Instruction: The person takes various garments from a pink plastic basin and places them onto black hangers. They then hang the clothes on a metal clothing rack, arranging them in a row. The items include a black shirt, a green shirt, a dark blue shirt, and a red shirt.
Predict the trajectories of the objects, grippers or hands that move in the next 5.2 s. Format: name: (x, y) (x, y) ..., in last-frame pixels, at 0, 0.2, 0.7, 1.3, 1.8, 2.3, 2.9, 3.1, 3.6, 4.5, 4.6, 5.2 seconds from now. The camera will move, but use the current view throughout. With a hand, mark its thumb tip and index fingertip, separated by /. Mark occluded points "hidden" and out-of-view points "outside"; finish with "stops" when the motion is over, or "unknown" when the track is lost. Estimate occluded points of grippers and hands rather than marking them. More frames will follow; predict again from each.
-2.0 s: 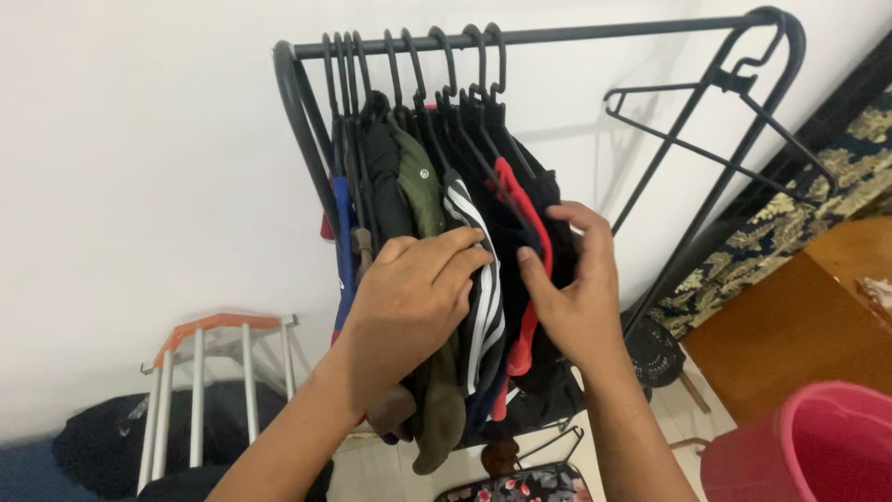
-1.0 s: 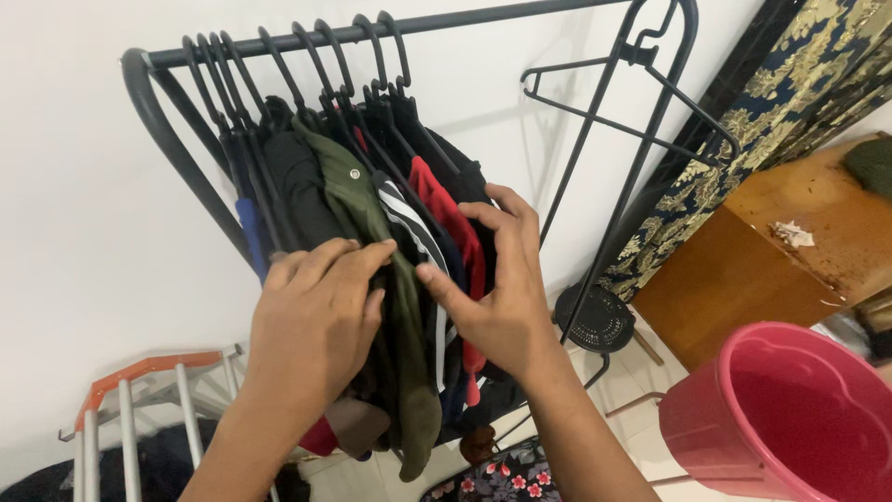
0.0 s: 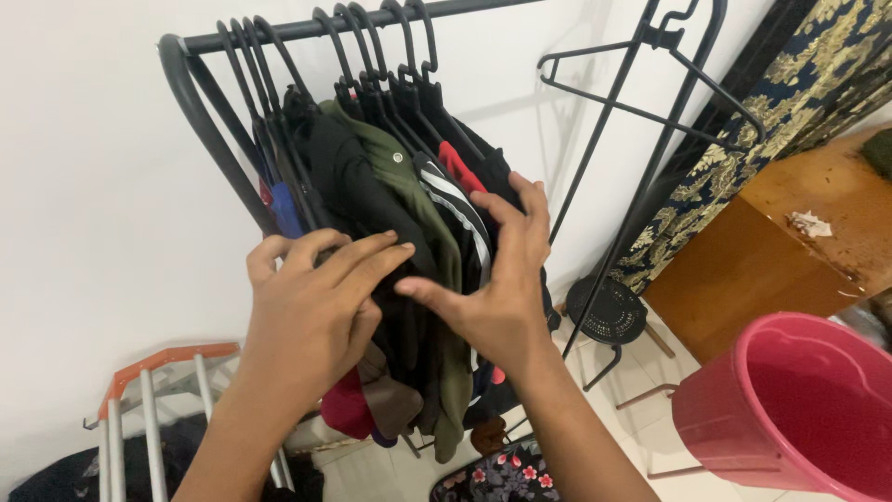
blue and maroon jersey: (287, 216) (297, 214) (309, 228) (292, 257) (303, 254) (301, 291) (347, 281) (345, 279) (306, 297) (258, 217) stops
brown shirt: (386, 390) (388, 385) (384, 367) (353, 364) (369, 337) (358, 312) (391, 364) (389, 328) (361, 294) (336, 376) (343, 382) (347, 406)
black shirt with white neck label: hidden hidden (394, 304) (370, 273) (349, 221) (346, 196) (345, 189) (345, 186) (344, 179) (331, 206) (326, 199) hidden
black hooded top: (369, 209) (382, 218) (386, 221) (400, 224) (368, 193) (372, 174) (374, 170) (374, 166) (372, 157) (388, 223) (382, 210) (365, 192)
olive green shirt: (429, 237) (438, 232) (438, 235) (443, 223) (411, 188) (418, 176) (421, 178) (421, 174) (421, 167) (431, 179) (423, 180) (425, 204)
black shirt with white stripes: (463, 216) (463, 220) (445, 197) (444, 195) (430, 218) (445, 213) (445, 213) (445, 213) (445, 213) (445, 213) (445, 213) (446, 181)
red printed shirt: (464, 173) (461, 177) (463, 181) (453, 178) (481, 223) stops
plain black shirt: (488, 167) (486, 171) (489, 171) (491, 171) (531, 199) stops
empty black hanger: (304, 188) (317, 190) (344, 214) (376, 191) (356, 214) (360, 185) (363, 181) (359, 178) (359, 167) (350, 198) (344, 192) (303, 173)
left hand: (373, 297)/(402, 246) (379, 295)/(392, 254) (372, 300)/(365, 278) (345, 308)/(344, 280) (363, 308)/(363, 282) (349, 317)/(322, 276) (374, 325)/(339, 298) (373, 315)/(355, 270) (334, 276)/(344, 259) (345, 288)/(374, 249) (362, 294)/(396, 258) (381, 280)/(421, 242)
right hand: (409, 277)/(481, 196) (428, 257)/(485, 189) (408, 268)/(469, 195) (429, 259)/(475, 194) (380, 288)/(391, 245) (407, 267)/(389, 242) (406, 253)/(407, 228) (402, 268)/(417, 221) (426, 244)/(419, 215) (434, 248)/(422, 213) (424, 255)/(416, 217) (435, 260)/(444, 226)

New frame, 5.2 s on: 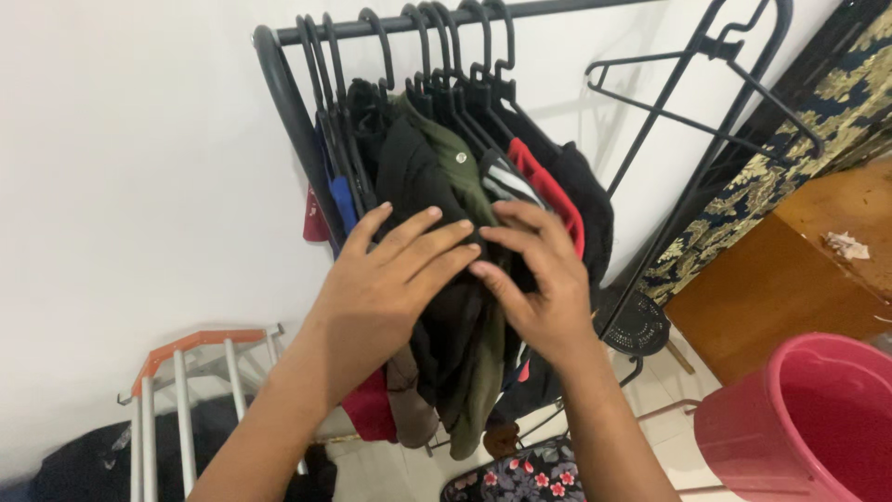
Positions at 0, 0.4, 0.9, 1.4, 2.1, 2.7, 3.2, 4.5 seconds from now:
black hooded top: (418, 195) (389, 191) (390, 181) (361, 182) (362, 170) (362, 186) (370, 211) (354, 193)
olive green shirt: (471, 209) (465, 242) (446, 216) (415, 231) (398, 190) (395, 180) (402, 206) (394, 190)
black shirt with white stripes: (513, 188) (517, 186) (513, 223) (500, 258) (471, 311) (489, 331) (504, 347) (479, 321)
navy shirt with yellow print: hidden hidden hidden hidden (500, 243) (516, 283) (537, 326) (515, 276)
red printed shirt: (555, 199) (542, 186) (551, 207) (541, 191) (555, 183) (523, 241) stops
plain black shirt: (588, 202) (588, 202) (588, 202) (585, 190) (602, 178) (604, 197) (551, 211) (597, 181)
left hand: (426, 282)/(468, 247) (402, 289)/(426, 258) (467, 299)/(480, 251) (427, 271)/(443, 251) (452, 262)/(458, 247) (470, 262)/(473, 249) (497, 272)/(526, 231) (462, 286)/(444, 267)
right hand: (478, 265)/(490, 232) (500, 240)/(508, 215) (499, 264)/(510, 243) (537, 233)/(555, 226) (558, 225)/(575, 212) (581, 215)/(609, 202) (545, 247)/(563, 222) (571, 219)/(583, 208)

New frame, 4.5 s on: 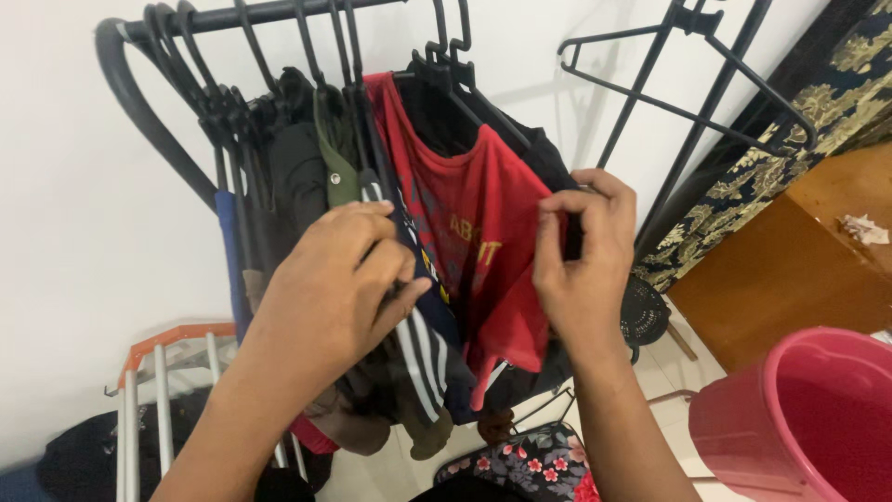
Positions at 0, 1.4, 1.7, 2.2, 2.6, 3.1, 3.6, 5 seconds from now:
blue and maroon jersey: (231, 258) (231, 258) (231, 258) (231, 258) (173, 219) (189, 229) (210, 237) (278, 294)
brown shirt: (255, 286) (255, 286) (255, 286) (325, 404) (309, 382) (327, 373) (351, 345) (409, 318)
black shirt with white neck label: hidden hidden hidden hidden (283, 212) (330, 259) (357, 266) (358, 195)
black hooded top: (295, 188) (304, 180) (303, 186) (350, 237) (382, 257) (375, 228) (383, 208) (398, 171)
olive green shirt: (340, 184) (393, 254) (405, 242) (418, 238) (439, 184) (431, 204) (438, 206) (450, 182)
black shirt with white stripes: (415, 335) (439, 244) (443, 219) (429, 225) (447, 184) (455, 235) stops
red printed shirt: (481, 237) (474, 168) (489, 190) (477, 231) stops
plain black shirt: (557, 174) (518, 162) (537, 188) stops
empty black hanger: hidden hidden hidden hidden (267, 184) (330, 218) (342, 203) (378, 179)
left hand: (419, 287)/(397, 268) (369, 289)/(372, 257) (363, 294)/(360, 263) (333, 304)/(363, 268) (336, 313)/(304, 265) (331, 314)/(325, 285) (323, 306)/(327, 283) (384, 325)/(386, 283)
right hand: (544, 211)/(555, 200) (461, 233)/(483, 212) (440, 242)/(468, 211) (421, 265)/(446, 260) (446, 230)/(444, 210) (370, 276)/(386, 242) (369, 272)/(387, 244) (414, 252)/(425, 229)

